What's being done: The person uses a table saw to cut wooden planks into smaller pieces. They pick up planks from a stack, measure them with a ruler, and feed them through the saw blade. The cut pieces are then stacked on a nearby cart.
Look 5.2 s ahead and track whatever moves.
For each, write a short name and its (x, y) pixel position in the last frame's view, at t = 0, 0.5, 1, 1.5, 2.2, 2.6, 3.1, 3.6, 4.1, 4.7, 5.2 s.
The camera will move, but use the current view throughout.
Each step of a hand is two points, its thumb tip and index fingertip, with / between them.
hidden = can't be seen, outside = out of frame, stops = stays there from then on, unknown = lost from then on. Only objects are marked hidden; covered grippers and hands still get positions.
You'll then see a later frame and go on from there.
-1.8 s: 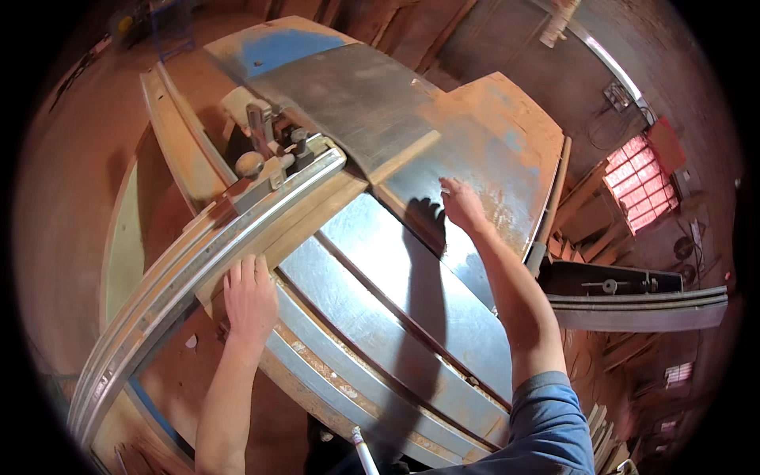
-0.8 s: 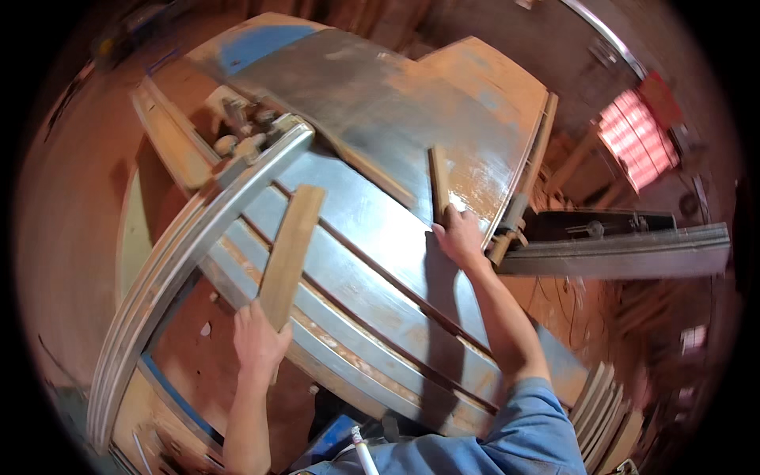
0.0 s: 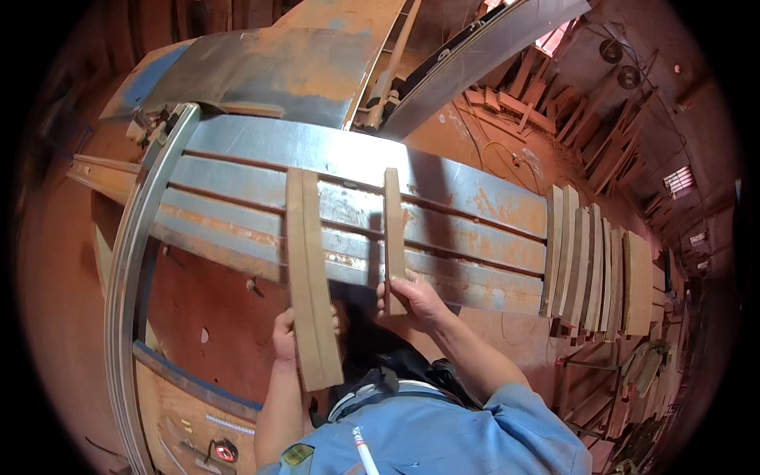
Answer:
pair of cut wooden planks: (309, 280) (365, 297) (391, 317) (337, 446) outside outside outside outside outside outside outside
short wooden offcut strip: (393, 241) (417, 304) (437, 316) (396, 395) outside outside hidden hidden hidden hidden hidden
sliding saw table with crosscut fence: (297, 220) (297, 220) (297, 220) (297, 220) (297, 220) (297, 220) (183, 427) (207, 433) (205, 434) (196, 417) (176, 397)
left hand: (291, 307)/(326, 301) (367, 321)/(373, 314) (415, 337)/(405, 337) (386, 454)/(362, 443) outside outside outside outside outside outside outside
right hand: (390, 276)/(383, 281) (412, 338)/(398, 333) (449, 374)/(436, 360) (433, 396)/(426, 395) outside outside outside outside outside outside outside

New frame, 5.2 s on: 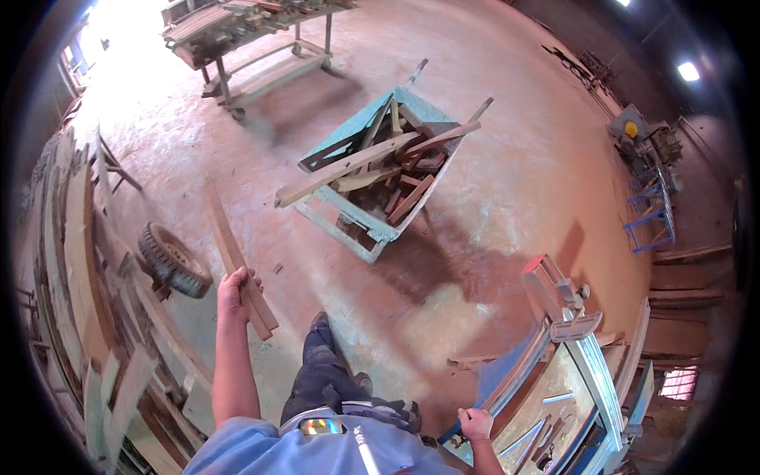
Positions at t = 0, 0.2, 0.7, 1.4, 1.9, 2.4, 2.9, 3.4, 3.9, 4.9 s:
pair of cut wooden planks: (235, 261) (230, 237) (210, 157) (225, 80) (228, 34) (246, 8) (244, 11) stops
left hand: (242, 268)/(244, 267) (235, 244)/(238, 244) (214, 171)/(218, 171) (223, 95)/(225, 95) (234, 46)/(231, 45) (177, 40)/(171, 42) (172, 45)/(174, 49) (171, 47)/(173, 49) (163, 49)/(156, 55) (164, 45)/(165, 47)
right hand: (459, 411)/(463, 417) (449, 390)/(446, 397) (309, 237)/(317, 225) (202, 131)/(231, 115) (227, 63)/(239, 55) (251, 21)/(262, 14) stops

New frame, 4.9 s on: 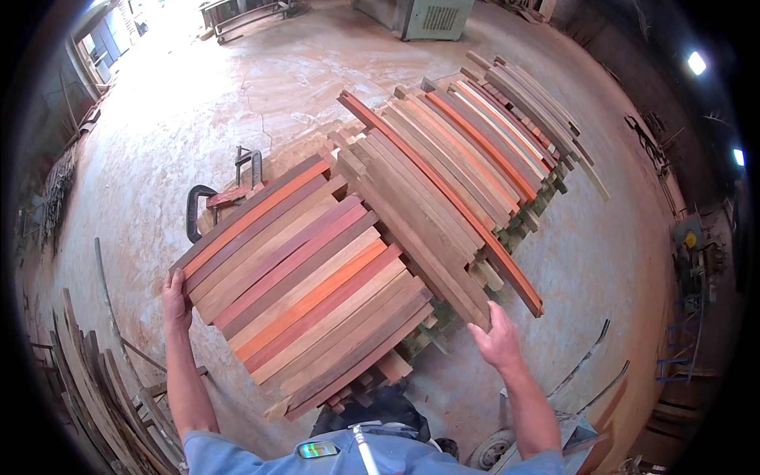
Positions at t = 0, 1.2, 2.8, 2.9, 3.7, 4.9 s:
pair of cut wooden planks: (422, 237) (442, 183) (486, 293) (489, 296) (459, 324) (546, 299)
left hand: (178, 269)/(182, 263) (171, 269)/(173, 260) (214, 361)/(216, 352) (215, 372)/(219, 362) (270, 376)/(278, 379) (304, 392)/(266, 382)
right hand: (470, 327)/(490, 302) (473, 271)/(479, 267) (480, 370)/(476, 371) (481, 372)/(477, 373) (465, 393)/(460, 389) (527, 368)/(522, 368)

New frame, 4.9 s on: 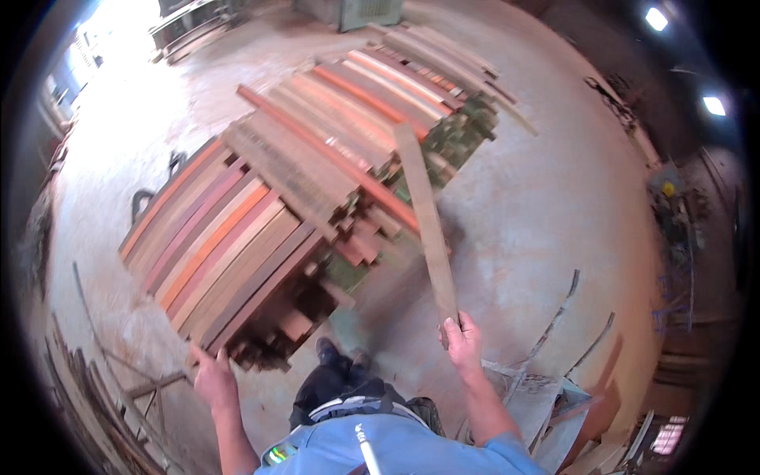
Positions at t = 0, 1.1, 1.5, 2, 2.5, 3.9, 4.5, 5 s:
pair of cut wooden planks: (430, 228) (437, 55) (450, 64) hidden hidden hidden hidden hidden
left hand: (222, 354)/(189, 345) (250, 323)/(230, 300) (253, 306)/(233, 284) (376, 303)/(371, 251) (424, 458)/(448, 447) outside outside outside
right hand: (446, 319)/(442, 319) (451, 86)/(461, 84) (479, 130)/(486, 132) (423, 428)/(418, 431) outside outside unknown

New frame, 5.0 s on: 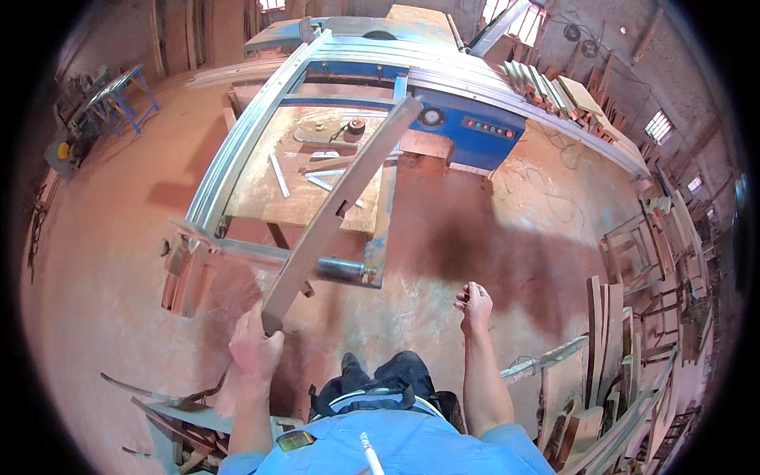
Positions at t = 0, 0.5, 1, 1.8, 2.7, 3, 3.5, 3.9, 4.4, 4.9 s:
long notched wooden plank: (306, 255) (331, 210) (355, 181) (358, 140) (365, 103) (360, 97) (351, 86) (340, 79) (324, 80) (318, 79)
sliding saw table with crosscut fence: (380, 77) (380, 77) (380, 77) (387, 64) (390, 62) (387, 58) (384, 61) (379, 60) (370, 60) (366, 56)
left hand: (271, 332)/(259, 302) (292, 243)/(297, 209) (351, 181)/(347, 155) (386, 131)/(365, 124) (377, 86)/(366, 80) (369, 80)/(357, 74) (366, 65)/(355, 62) (354, 60)/(345, 58) (338, 59)/(329, 56) (329, 59)/(321, 55)
right hand: (471, 283)/(466, 284) (489, 222)/(485, 225) (454, 144)/(453, 145) (388, 113)/(386, 114) (389, 118)/(389, 120) (391, 119)/(392, 122) (396, 116)/(390, 122) (402, 107)/(389, 107) (402, 102)/(391, 109) (402, 96)/(396, 105)

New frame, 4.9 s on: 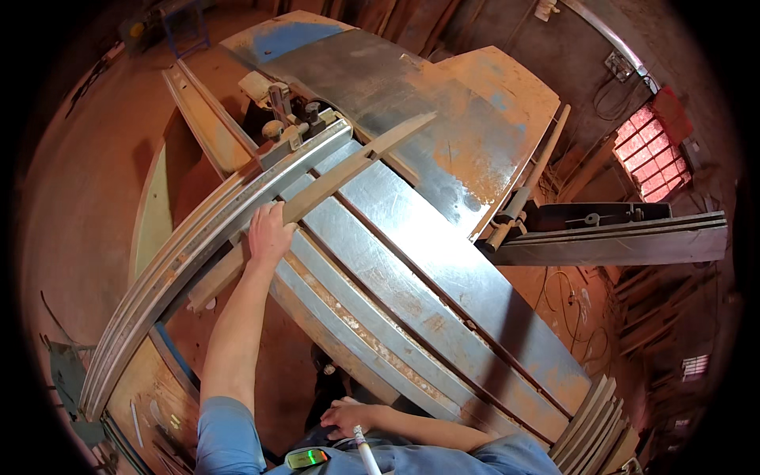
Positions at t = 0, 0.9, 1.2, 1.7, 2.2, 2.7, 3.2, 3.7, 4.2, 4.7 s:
long notched wooden plank: (299, 205) (285, 197) (297, 188) (292, 188) (296, 187) (298, 188) (298, 183) (297, 184) (276, 204) (276, 202)
sliding saw table with crosscut fence: (356, 285) (350, 278) (359, 272) (355, 273) (356, 270) (356, 265) stops
left hand: (293, 225)/(282, 204) (266, 224)/(240, 188) (272, 220)/(243, 186) (278, 219)/(271, 209) (278, 216)/(272, 214) (282, 213)/(271, 201) (278, 213)/(249, 181) stops
right hand: (332, 440)/(325, 428) (334, 440)/(324, 429) (334, 438)/(324, 428) (335, 438)/(324, 429) (334, 439)/(322, 428) (334, 438)/(321, 429) (331, 435)/(320, 427) (333, 433)/(323, 425) (334, 430)/(323, 422) (436, 213)/(434, 207)

